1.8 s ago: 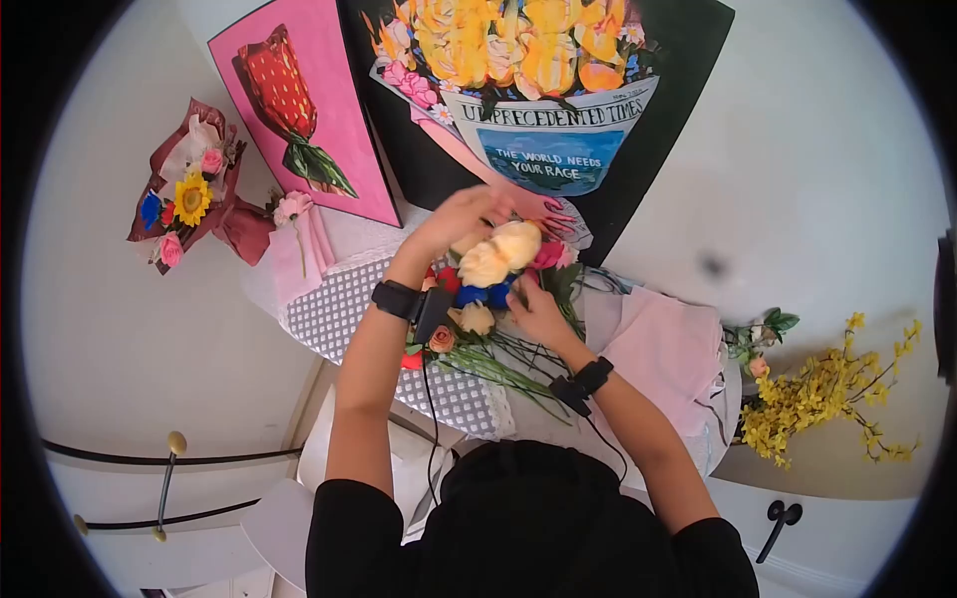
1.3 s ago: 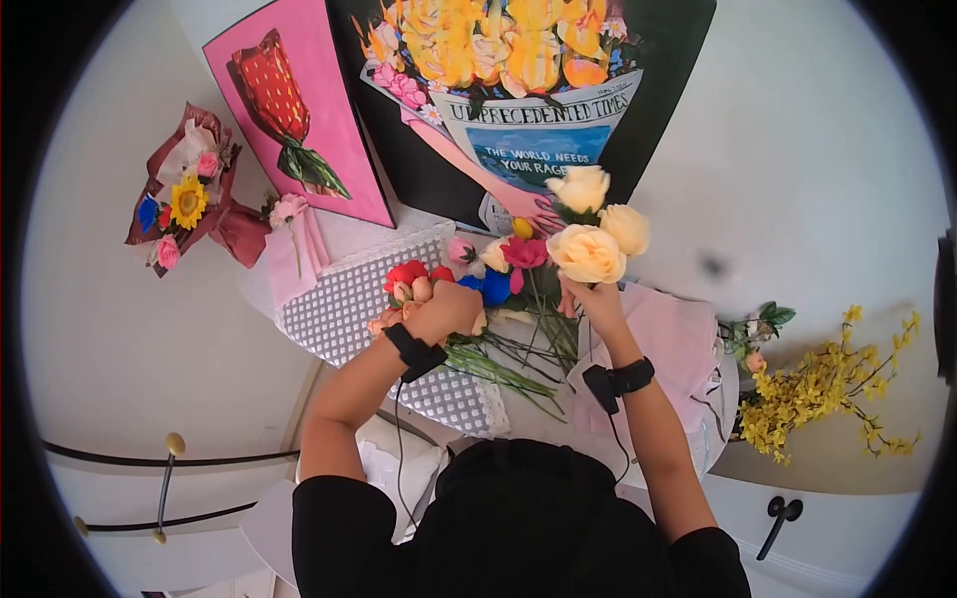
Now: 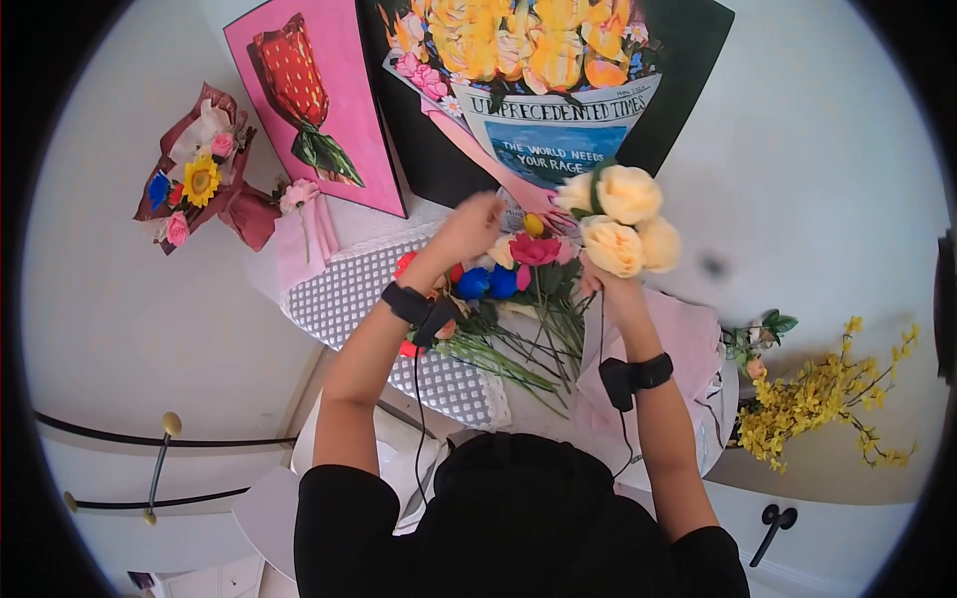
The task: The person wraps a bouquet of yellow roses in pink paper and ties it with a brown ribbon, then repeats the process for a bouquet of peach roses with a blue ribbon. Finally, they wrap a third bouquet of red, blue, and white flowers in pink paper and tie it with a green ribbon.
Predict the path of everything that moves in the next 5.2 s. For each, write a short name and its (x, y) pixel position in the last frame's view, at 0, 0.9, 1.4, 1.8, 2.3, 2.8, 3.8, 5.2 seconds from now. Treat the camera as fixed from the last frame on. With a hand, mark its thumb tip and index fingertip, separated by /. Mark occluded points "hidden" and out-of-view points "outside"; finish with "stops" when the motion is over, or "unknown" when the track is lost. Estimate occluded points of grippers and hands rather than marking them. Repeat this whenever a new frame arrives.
bunch of pale yellow roses: (621, 227) (650, 206) (691, 222) (672, 223) (629, 233) (640, 228) (736, 294) (594, 293)
single pale yellow rose: hidden hidden (462, 300) (472, 272) (490, 252) (603, 184) hidden hidden
left hand: (498, 222)/(502, 206) (492, 225)/(500, 211) (445, 299)/(456, 294) (461, 261)/(467, 254) (484, 243)/(484, 235) (603, 169)/(600, 167) (591, 354)/(613, 346) (636, 357)/(635, 349)
right hand: (581, 256)/(584, 257) (612, 227)/(607, 242) (655, 235)/(654, 230) (641, 239)/(637, 236) (593, 267)/(596, 245) (604, 270)/(595, 266) (716, 332)/(711, 320) (667, 377)/(658, 373)

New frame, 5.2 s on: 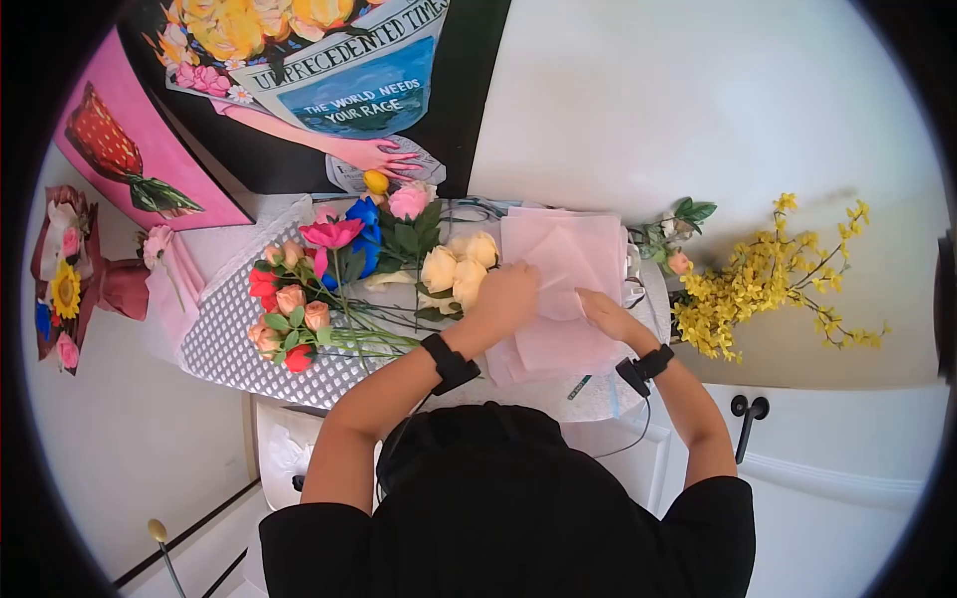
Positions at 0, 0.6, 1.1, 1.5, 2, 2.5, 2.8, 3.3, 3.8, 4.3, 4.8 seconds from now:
pink wrapping paper sheet: (556, 284) (552, 278) (558, 278) (558, 282) (553, 295) (551, 295) (548, 294) (541, 285) (531, 282) (537, 285) (544, 301)
left hand: (531, 293)/(528, 284) (528, 254)/(512, 263) (542, 266)/(550, 249) (547, 262)/(554, 252) (536, 282)/(538, 252) (519, 288)/(525, 247) (524, 277)/(521, 259) (496, 293)/(490, 286) (476, 270)/(479, 261) (523, 272)/(543, 254) (504, 285)/(527, 274)
right hand: (576, 303)/(565, 299) (580, 293)/(583, 300) (575, 300)/(578, 294) (583, 295)/(595, 283) (591, 310)/(593, 305) (593, 303)/(596, 297) (579, 288)/(579, 273) (573, 286)/(566, 273) (567, 280)/(564, 271) (572, 296)/(560, 276) (595, 319)/(596, 315)

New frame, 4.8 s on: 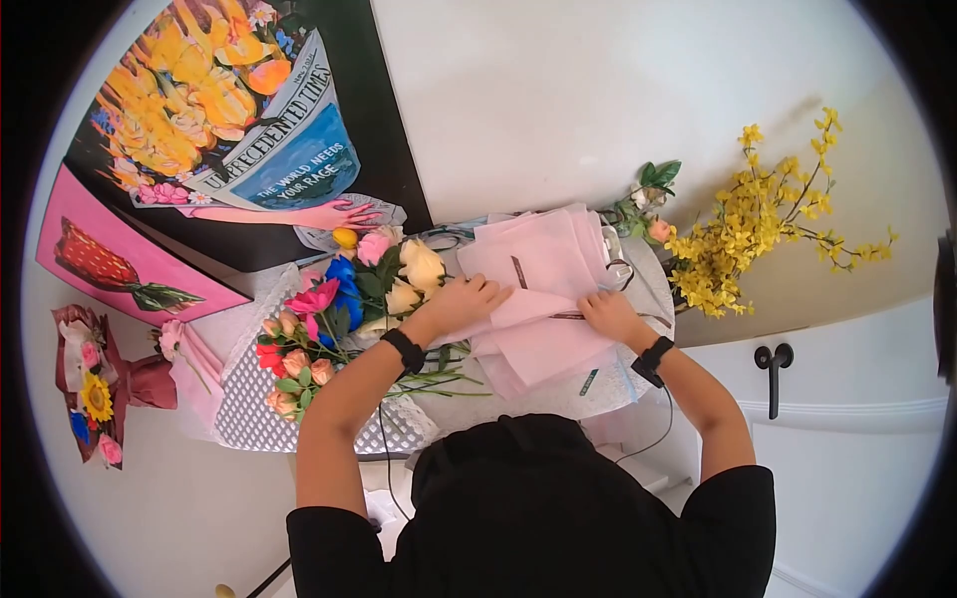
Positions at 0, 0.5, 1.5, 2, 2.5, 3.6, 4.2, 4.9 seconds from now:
bunch of pale yellow roses: (417, 275) (417, 275) (393, 286) (322, 237) (381, 222) (307, 231) (300, 235) (357, 227)
pink wrapping paper sheet: (526, 308) (504, 321) (516, 314) (470, 248) (510, 303) (486, 307) (471, 308) (471, 341)
brown ribbon: (576, 315) (576, 315) (569, 292) (565, 280) (525, 257) (485, 250) (476, 258) (559, 333)
left hand: (484, 303)/(503, 286) (473, 323)/(500, 314) (486, 316)/(494, 297) (445, 254)/(456, 226) (489, 294)/(504, 282) (426, 283)/(428, 270) (409, 295)/(408, 282) (456, 324)/(460, 306)
right hand: (589, 310)/(588, 306) (543, 332)/(515, 320) (590, 316)/(582, 305) (591, 294)/(587, 282) (527, 267)/(519, 263) (554, 250)/(524, 241) (548, 251)/(522, 248) (483, 336)/(493, 333)

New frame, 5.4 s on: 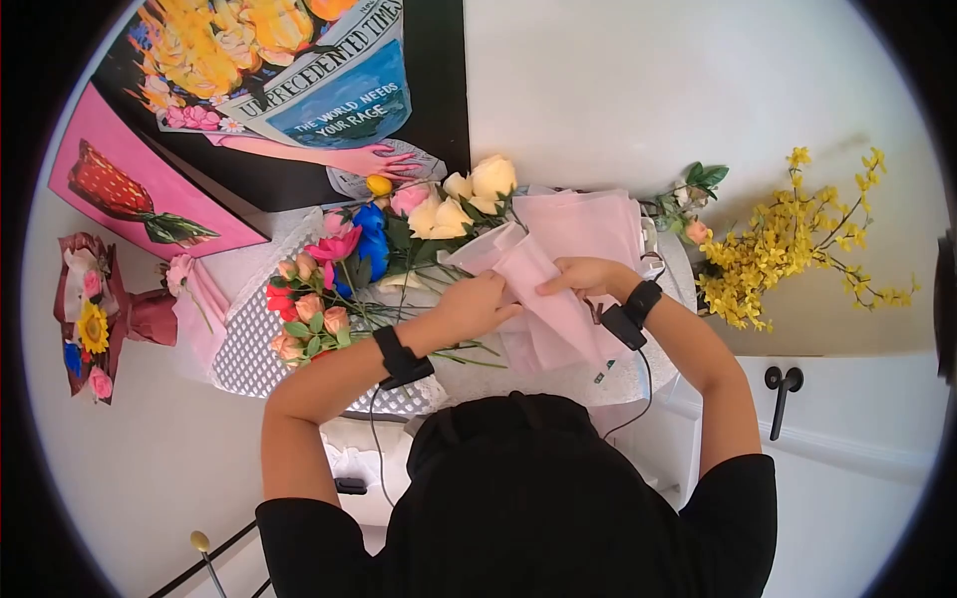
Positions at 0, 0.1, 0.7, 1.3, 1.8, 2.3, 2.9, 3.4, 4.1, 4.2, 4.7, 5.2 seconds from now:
brown ribbon: (592, 308) (597, 302) (600, 292) (545, 260) (540, 278) (540, 277) (539, 276) (526, 296) (538, 290) (537, 293) (536, 298) (539, 278)
left hand: (508, 321)/(496, 302) (520, 309)/(501, 281) (530, 297)/(532, 287) (536, 293)/(529, 288) (518, 297)/(504, 295) (525, 245)/(532, 242) (528, 291)/(529, 286) (523, 283)/(536, 279) (496, 306)/(496, 301) (498, 304)/(498, 300) (499, 306)/(501, 303) (531, 273)/(546, 273)
right hand: (537, 291)/(538, 293) (546, 289)/(544, 293) (547, 297)/(554, 296) (561, 276)/(571, 273) (546, 274)/(526, 275) (536, 265)/(534, 283) (528, 271)/(527, 290) (532, 295)/(530, 290) (561, 270)/(562, 289) (560, 278)/(564, 297) (569, 296)/(573, 291) (552, 280)/(560, 280)

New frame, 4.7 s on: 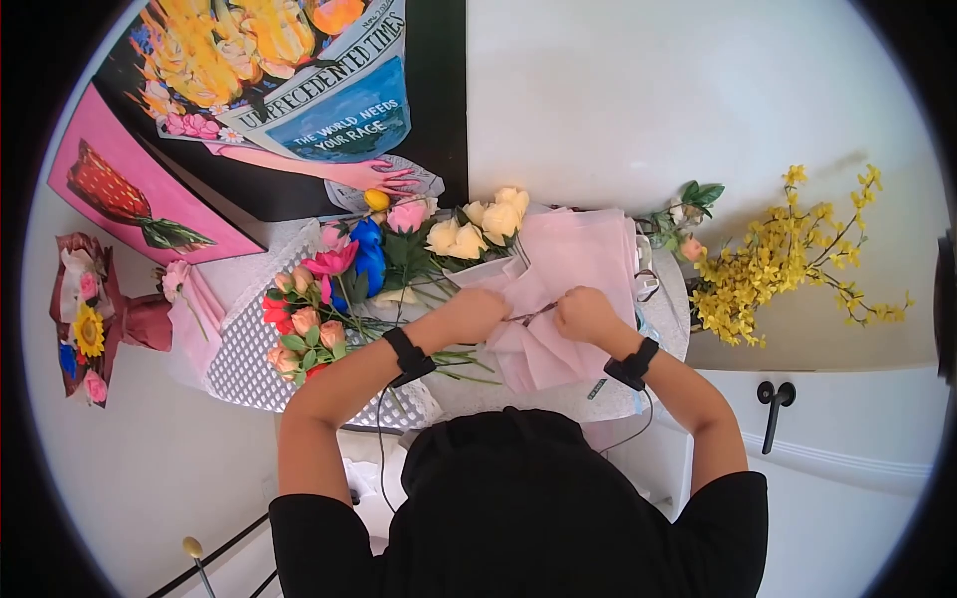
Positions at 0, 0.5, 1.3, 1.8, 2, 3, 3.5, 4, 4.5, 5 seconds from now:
bunch of pale yellow roses: (478, 227) (478, 227) (478, 227) (478, 227) (478, 227) (474, 224) (499, 168) (464, 134) (450, 108) (458, 104)
pink wrapping paper sheet: (529, 314) (529, 314) (529, 314) (529, 314) (529, 314) (516, 305) (516, 290) (455, 275) (417, 253) (449, 237)
brown ribbon: (531, 315) (534, 296) (541, 293) (540, 298) (540, 294) (532, 304) (541, 287) (522, 281) (516, 254) (511, 238)
left hand: (494, 323)/(497, 320) (526, 291)/(541, 291) (533, 301)/(541, 291) (536, 299)/(542, 295) (536, 294)/(537, 293) (495, 292)/(476, 314) (507, 254)/(510, 227) (468, 201)/(499, 193) (415, 152)/(481, 136) (478, 184)/(458, 175)
right hand: (564, 313)/(568, 309) (547, 298)/(555, 298) (542, 300)/(545, 301) (544, 298)/(546, 304) (543, 298)/(547, 302) (521, 268)/(517, 265) (546, 248)/(552, 213) (529, 202)/(528, 169) (517, 271)/(487, 265) (499, 253)/(489, 258)

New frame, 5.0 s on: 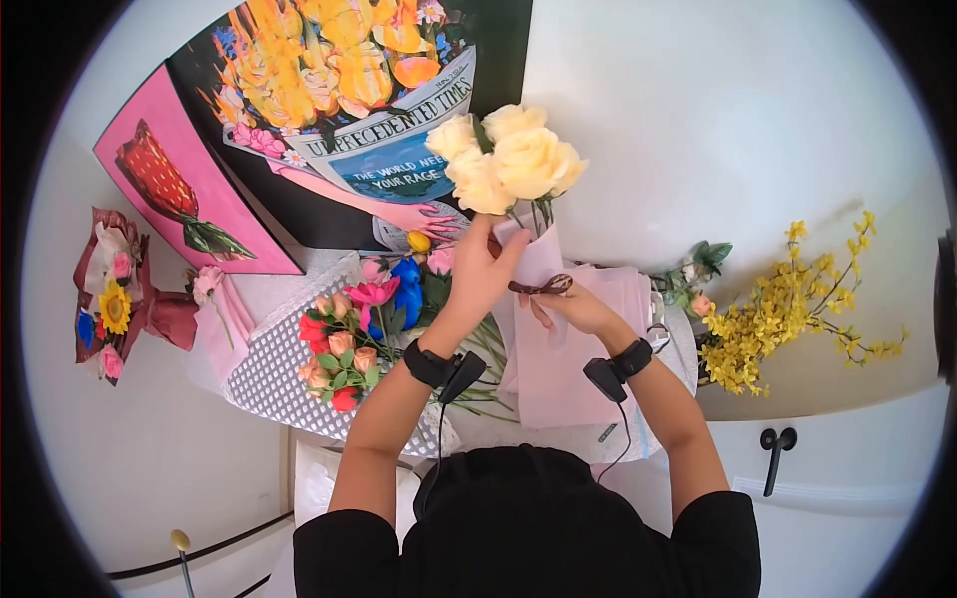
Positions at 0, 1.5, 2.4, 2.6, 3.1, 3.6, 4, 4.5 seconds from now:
bunch of pale yellow roses: (507, 164) (482, 203) (395, 219) (367, 198) (355, 190) (359, 179) (318, 199) (359, 186)
pink wrapping paper sheet: (535, 266) (523, 289) (478, 253) (466, 255) (452, 260) (454, 254) (420, 261) (438, 245)
brown ribbon: (544, 286) (533, 309) (499, 286) (485, 283) (479, 291) (484, 288) (462, 296) (477, 280)
left hand: (521, 237)/(504, 227) (507, 270)/(500, 238) (495, 259)/(479, 229) (466, 231)/(454, 213) (444, 221)/(436, 222) (443, 222)/(448, 216) (402, 235)/(400, 228) (390, 241)/(387, 245)
right hand: (532, 298)/(523, 302) (518, 328)/(530, 332) (490, 290)/(505, 264) (496, 307)/(495, 270) (500, 306)/(479, 331) (499, 293)/(474, 311) (462, 308)/(453, 318) (483, 288)/(469, 277)

